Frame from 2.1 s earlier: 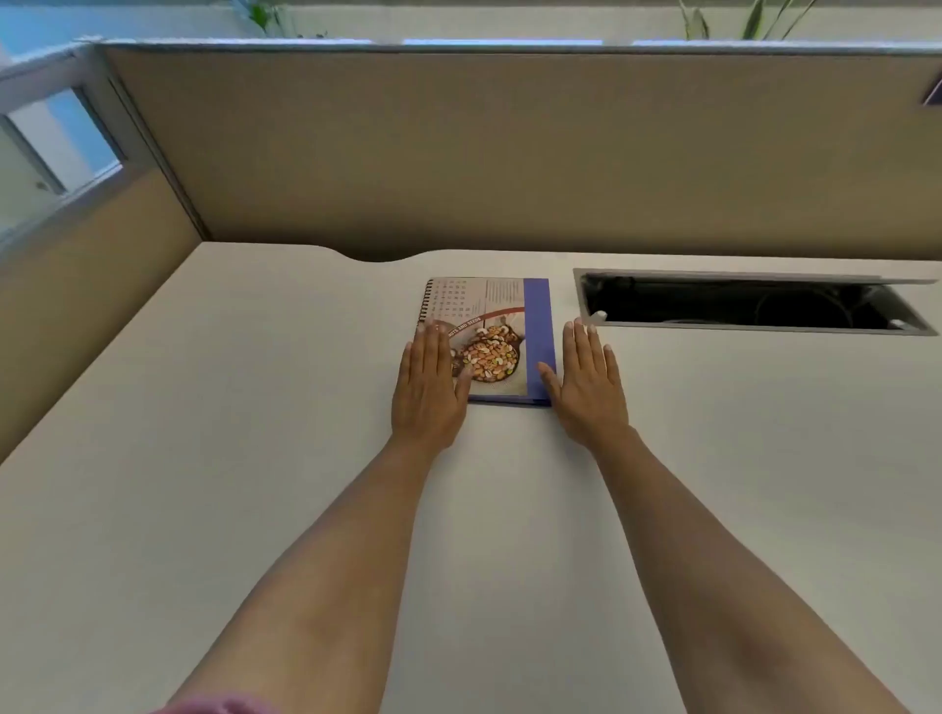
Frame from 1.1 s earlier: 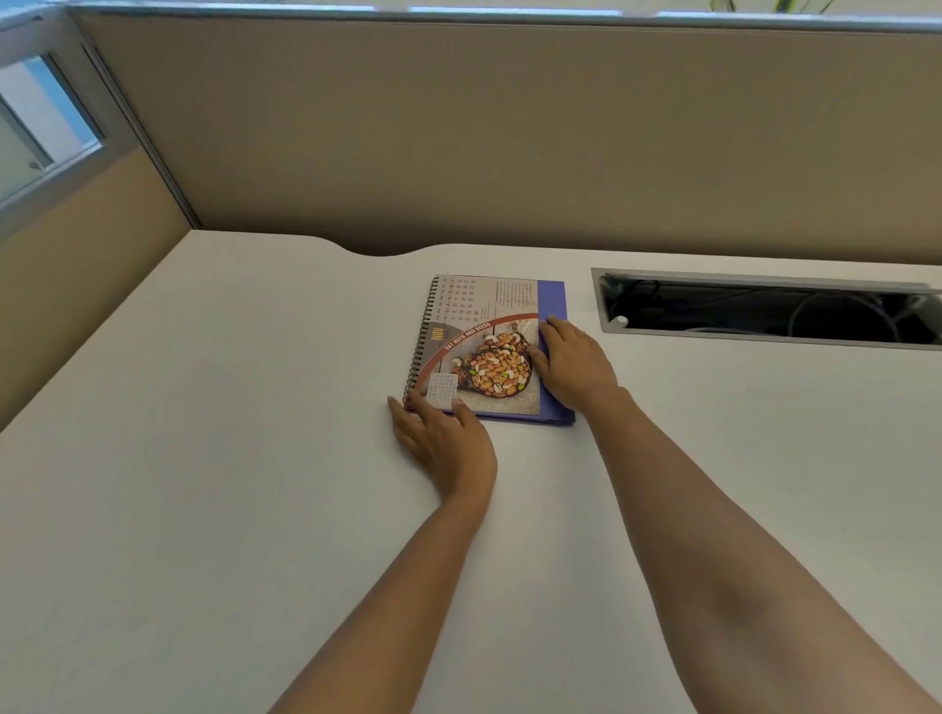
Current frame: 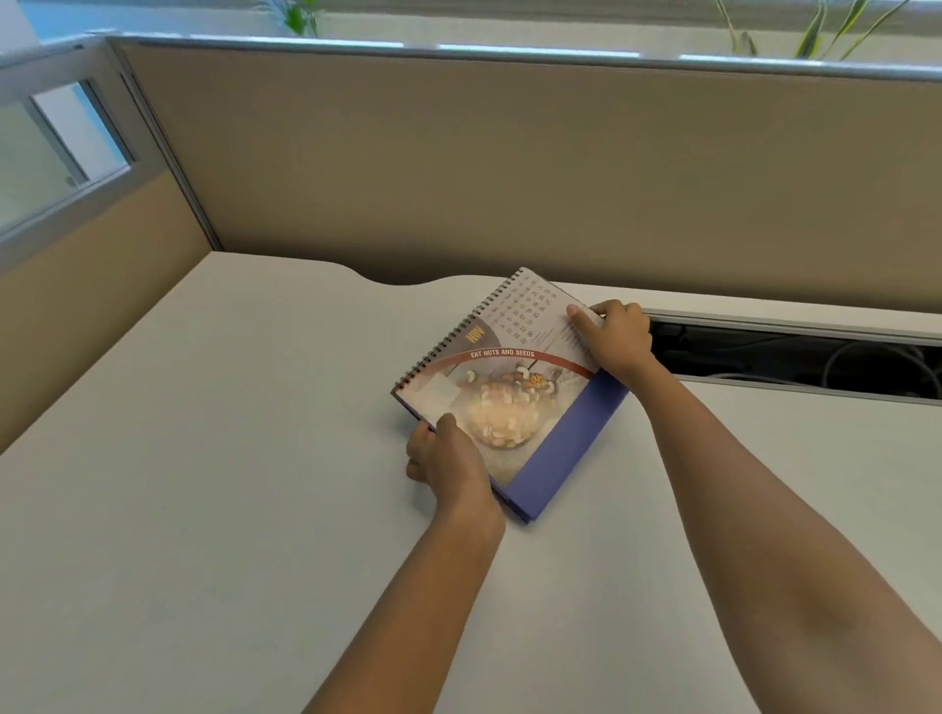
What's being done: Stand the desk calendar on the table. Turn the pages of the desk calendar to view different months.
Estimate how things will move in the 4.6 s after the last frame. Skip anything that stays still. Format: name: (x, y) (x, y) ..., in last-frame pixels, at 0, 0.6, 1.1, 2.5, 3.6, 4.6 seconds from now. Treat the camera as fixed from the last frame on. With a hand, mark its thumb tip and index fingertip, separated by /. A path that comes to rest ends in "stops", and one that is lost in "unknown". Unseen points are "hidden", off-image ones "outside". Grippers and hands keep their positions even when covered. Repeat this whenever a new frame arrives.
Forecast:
spiral-bound desk calendar: (518, 389) (572, 411) (594, 425) (594, 453) stops
left hand: (446, 421)/(433, 423) (421, 313)/(467, 324) (420, 275)/(463, 324) (452, 320)/(453, 394) (453, 342)/(432, 344) (452, 339)/(428, 336)
right hand: (570, 306)/(590, 315) (686, 311)/(669, 330) (797, 296)/(702, 341) (778, 338)/(720, 395) (711, 336)/(735, 372) (736, 296)/(746, 292)

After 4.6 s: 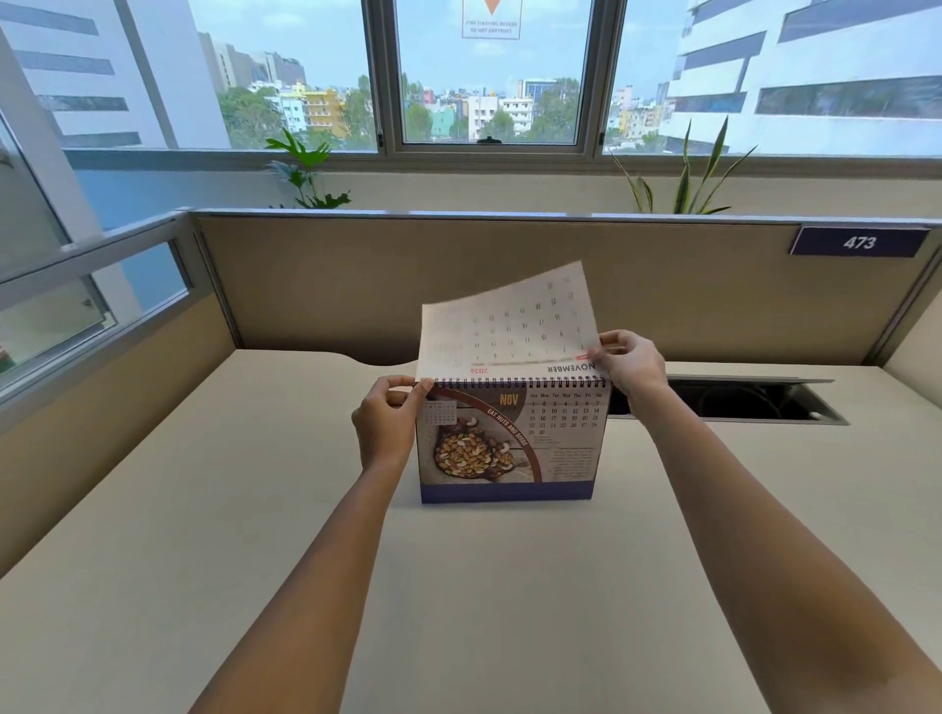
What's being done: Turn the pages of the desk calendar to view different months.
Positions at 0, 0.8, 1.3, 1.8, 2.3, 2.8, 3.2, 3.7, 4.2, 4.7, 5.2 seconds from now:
left hand: (424, 378)/(410, 380) (417, 375)/(413, 387) (432, 388)/(412, 385) (429, 392)/(410, 385) (419, 372)/(409, 388) (420, 375)/(408, 388) (421, 375)/(407, 387) (421, 376)/(407, 389) (421, 377)/(407, 390) (418, 374)/(408, 387) (392, 366)/(416, 392)
right hand: (587, 346)/(594, 345) (599, 418)/(589, 417) (583, 416)/(604, 385) (581, 423)/(596, 387) (590, 354)/(594, 402) (582, 369)/(597, 393) (583, 381)/(599, 393) (584, 378)/(601, 398) (578, 394)/(585, 390) (582, 350)/(585, 351) (603, 415)/(596, 415)

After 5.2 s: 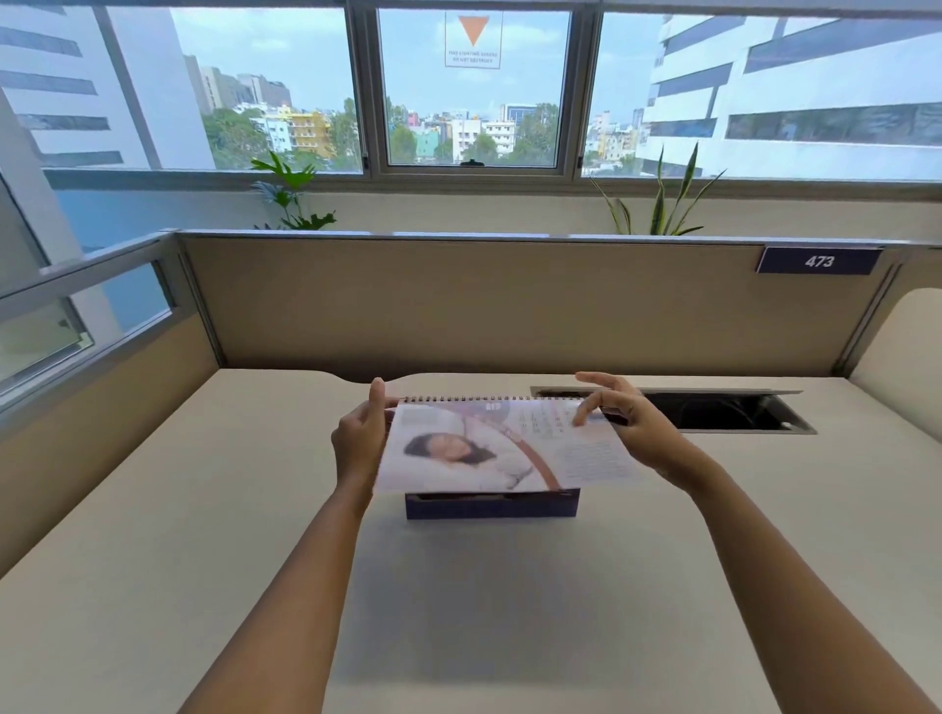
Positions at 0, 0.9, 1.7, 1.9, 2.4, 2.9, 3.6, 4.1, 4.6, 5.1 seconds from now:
left hand: (378, 383)/(402, 409) (418, 412)/(398, 405) (407, 396)/(399, 408) (408, 398)/(399, 408) (396, 390)/(394, 400) (380, 392)/(396, 408) (413, 410)/(396, 402) (402, 395)/(399, 404) (403, 397)/(397, 403) (389, 392)/(396, 403)
right hand: (582, 428)/(575, 428) (566, 415)/(575, 392) (559, 400)/(572, 402) (555, 402)/(573, 400) (569, 360)/(569, 365) (591, 417)/(577, 420) (575, 430)/(586, 393) (572, 373)/(583, 415) (565, 385)/(574, 399) (573, 370)/(563, 359)

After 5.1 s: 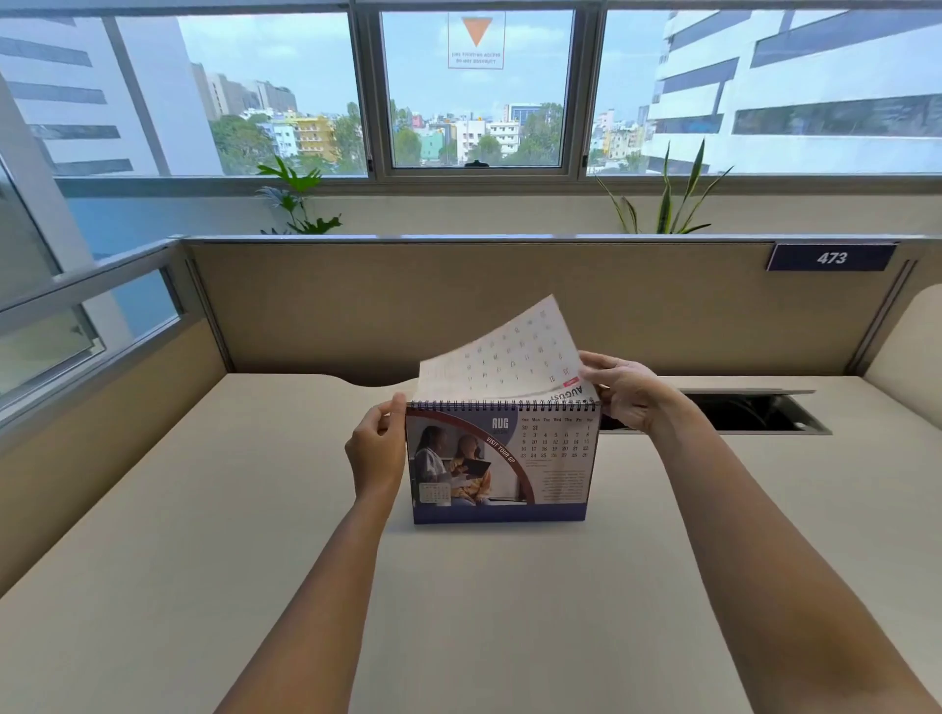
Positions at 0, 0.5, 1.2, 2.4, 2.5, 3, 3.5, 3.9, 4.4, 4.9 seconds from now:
left hand: (395, 397)/(403, 407) (391, 396)/(404, 417) (416, 411)/(403, 406) (413, 402)/(404, 408) (413, 402)/(404, 407) (390, 394)/(408, 414) (420, 412)/(407, 409) (419, 418)/(403, 408) (417, 419)/(401, 408) (403, 404)/(403, 418)
right hand: (581, 372)/(570, 361) (574, 396)/(566, 386) (570, 423)/(568, 404) (579, 400)/(577, 398) (580, 401)/(577, 387) (595, 393)/(582, 385) (581, 416)/(577, 401) (577, 427)/(577, 406) (579, 425)/(585, 398) (579, 421)/(595, 408)

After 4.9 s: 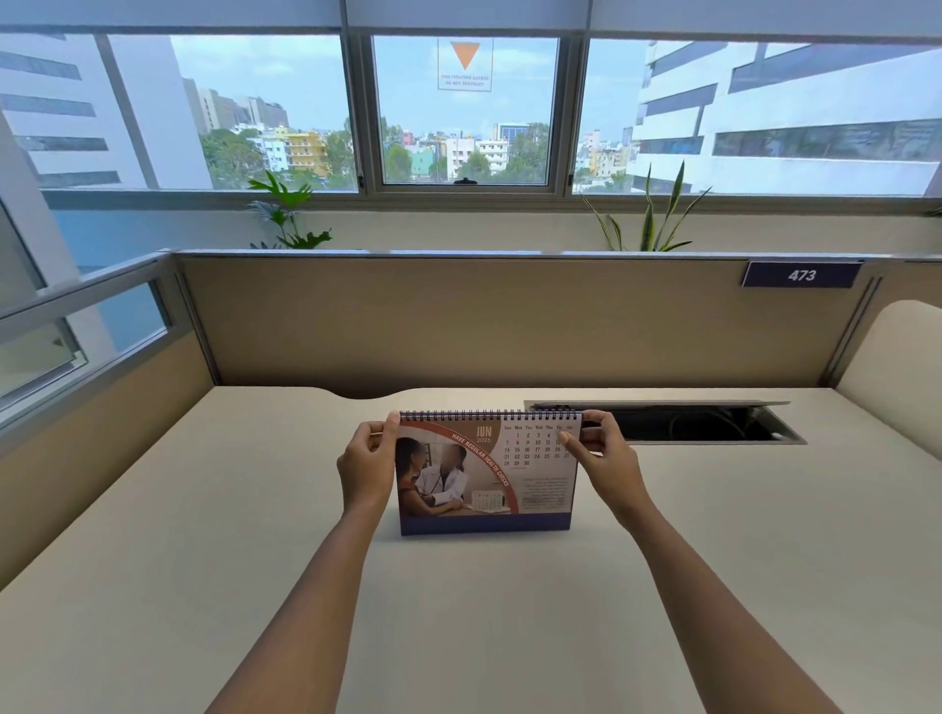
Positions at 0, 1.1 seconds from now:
right hand: (562, 431)/(578, 418) (578, 443)/(580, 430)

